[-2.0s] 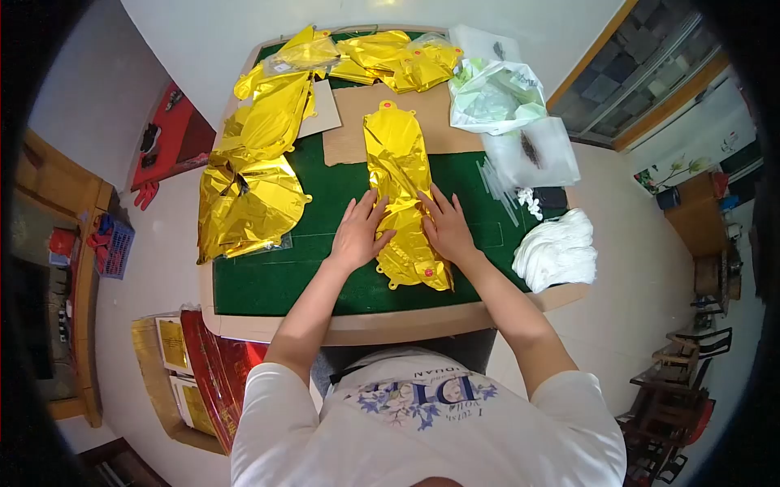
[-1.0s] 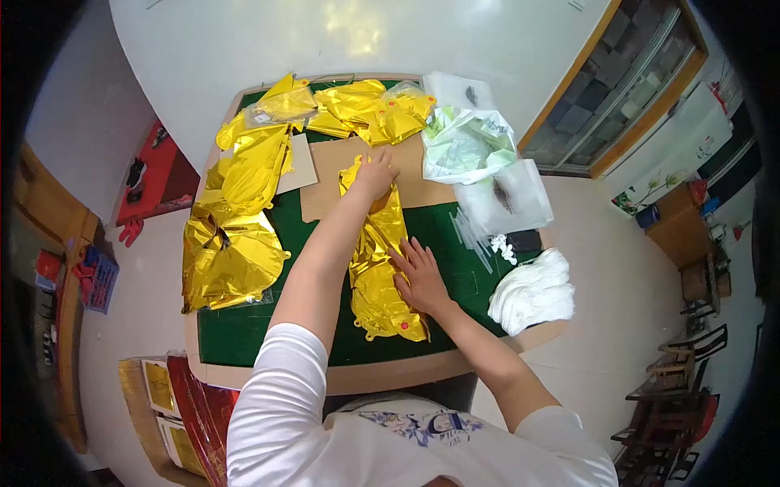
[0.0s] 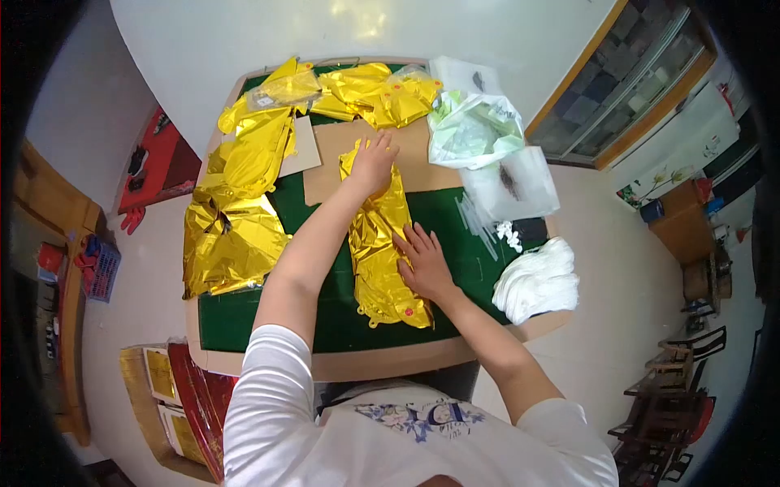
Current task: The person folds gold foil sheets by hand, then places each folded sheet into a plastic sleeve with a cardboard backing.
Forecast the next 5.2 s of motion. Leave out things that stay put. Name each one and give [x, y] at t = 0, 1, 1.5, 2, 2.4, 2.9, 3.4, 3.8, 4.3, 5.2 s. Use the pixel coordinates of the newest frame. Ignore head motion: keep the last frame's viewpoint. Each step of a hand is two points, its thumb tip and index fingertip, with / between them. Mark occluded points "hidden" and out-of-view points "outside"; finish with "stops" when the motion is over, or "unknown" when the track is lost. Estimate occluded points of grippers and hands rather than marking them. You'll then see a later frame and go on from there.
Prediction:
left hand: [386, 164]/[395, 151] [351, 184]/[358, 163] [351, 274]/[347, 252] [351, 236]/[347, 214] [352, 226]/[350, 205] [350, 194]/[344, 175] [350, 195]/[347, 173] [348, 222]/[351, 211] [346, 224]/[345, 206] [352, 233]/[347, 214]

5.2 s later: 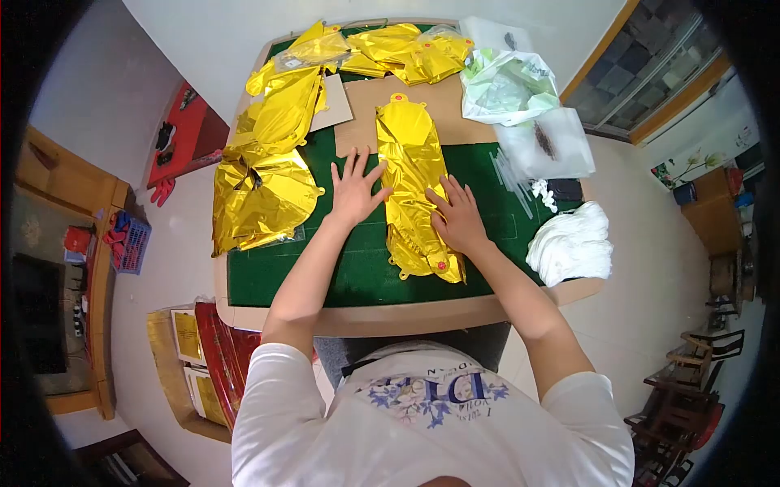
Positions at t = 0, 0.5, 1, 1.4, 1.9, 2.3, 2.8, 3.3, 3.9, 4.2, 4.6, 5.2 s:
gold foil sheet: [416, 186] [413, 187] [413, 188] [414, 189] [416, 191] [416, 192] [410, 196] [415, 191] [422, 219] stops
cardboard backing card: [334, 103] [334, 103] [334, 103] [334, 103] [334, 103] [334, 103] [331, 97] [378, 98] [421, 161] [414, 168] [414, 168] [408, 163]
left hand: [384, 184]/[380, 166] [374, 251]/[387, 239] [387, 228]/[402, 211] [392, 226]/[409, 208] [393, 226]/[408, 210] [392, 225]/[407, 210] [394, 228]/[409, 210] [394, 227]/[407, 212] [391, 226]/[407, 211] [393, 227]/[408, 208] [392, 223]/[401, 200] [390, 220]/[404, 205]
right hand: [435, 214]/[430, 191] [435, 214]/[430, 191] [435, 214]/[429, 191] [435, 215]/[429, 191] [439, 211]/[431, 194] [375, 144]/[372, 132] [348, 104]/[347, 106] [426, 96]/[427, 97] [464, 186]/[468, 190] [463, 191]/[471, 197] [464, 191]/[471, 197] [476, 190]/[469, 181]

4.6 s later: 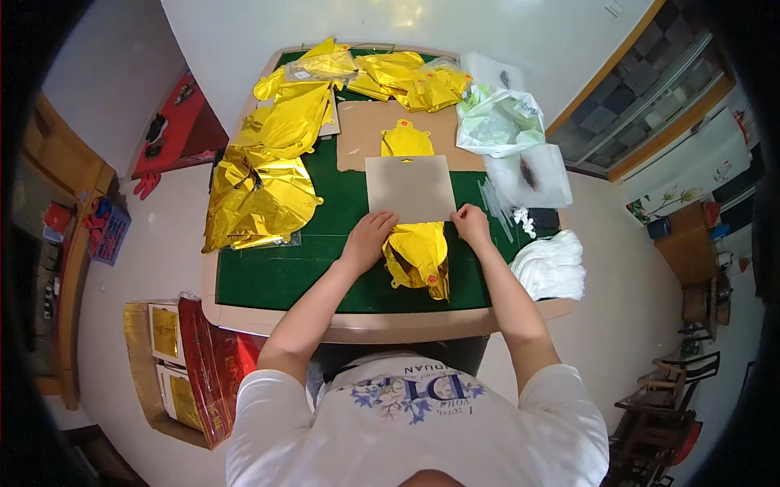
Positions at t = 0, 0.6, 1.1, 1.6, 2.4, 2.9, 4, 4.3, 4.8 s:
gold foil sheet: [416, 242] [417, 238] [416, 240] [417, 242] [418, 242] [417, 244] [419, 245] [421, 247] [429, 253]
left hand: [386, 237]/[396, 216] [385, 234]/[399, 221] [384, 229]/[394, 206] [384, 229]/[397, 209] [388, 229]/[398, 214] [388, 231]/[399, 217] [391, 235]/[408, 222] [393, 239]/[414, 227] [395, 231]/[409, 218]
right hand: [453, 214]/[459, 219] [465, 212]/[459, 204] [453, 201]/[458, 207] [453, 208]/[458, 214] [456, 218]/[446, 203] [459, 238]/[433, 225] [452, 238]/[435, 223] stops

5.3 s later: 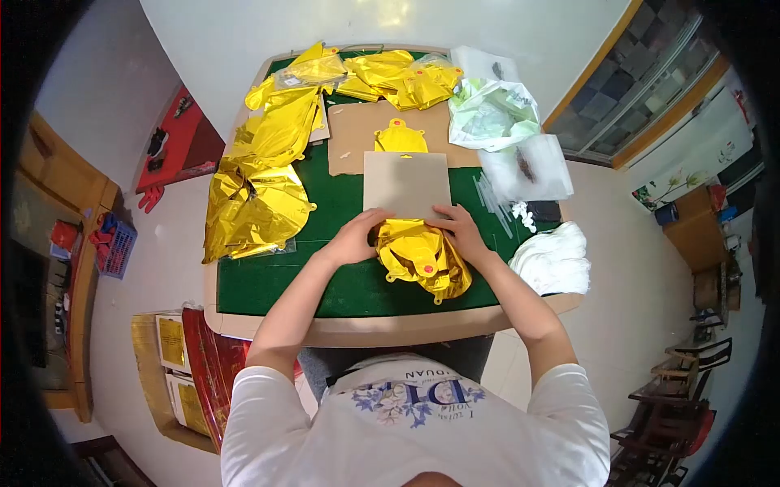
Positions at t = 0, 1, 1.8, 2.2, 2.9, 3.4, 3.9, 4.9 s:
gold foil sheet: [420, 253] [429, 244] [409, 185] [410, 186] [414, 178] [410, 180] stops
left hand: [380, 248]/[393, 216] [374, 231]/[380, 218] [378, 211]/[373, 209] [375, 208]/[374, 205] [400, 213]/[401, 194] stops
right hand: [440, 231]/[428, 222] [437, 222]/[430, 215] [429, 205]/[432, 198] [428, 206]/[434, 195] [455, 176]/[466, 180] [436, 180]/[441, 177] [433, 170]/[443, 172] [423, 176]/[430, 168]

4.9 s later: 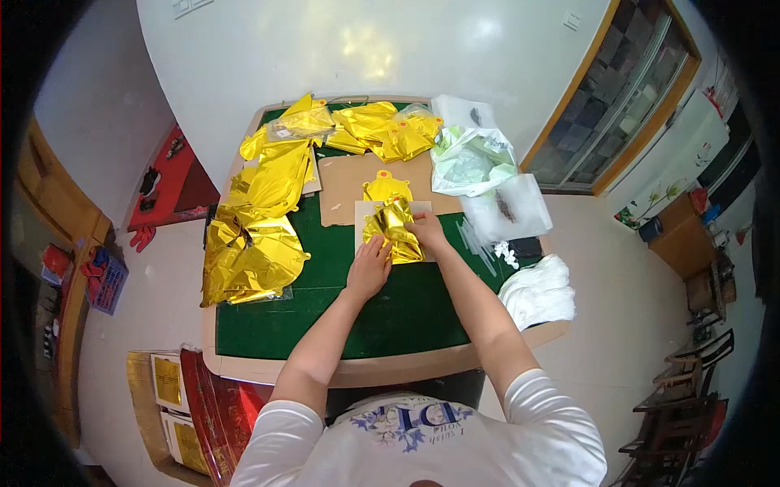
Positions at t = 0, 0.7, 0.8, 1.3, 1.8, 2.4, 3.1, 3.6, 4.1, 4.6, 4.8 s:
right hand: [409, 224]/[416, 216] [410, 226]/[421, 218] [408, 226]/[417, 222] [396, 228]/[399, 223] [410, 222]/[418, 219] [409, 231]/[416, 234] [426, 247]/[434, 242] [421, 270]/[417, 253] [422, 267]/[419, 252] [416, 231]/[424, 234] [411, 235]/[421, 237]

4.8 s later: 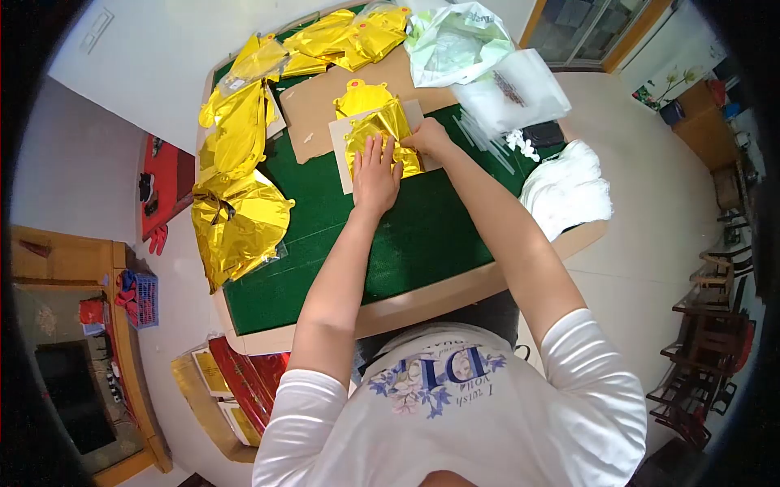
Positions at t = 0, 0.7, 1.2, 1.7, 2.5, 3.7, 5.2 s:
cardboard backing card: [381, 145] [381, 145] [381, 145] [381, 145] [381, 145] [381, 145] [369, 110]
right hand: [402, 145]/[415, 143] [400, 144]/[414, 141] [406, 149]/[416, 147] [414, 156]/[428, 151] [406, 147]/[417, 146] [405, 138]/[411, 145] [414, 114]/[419, 116]

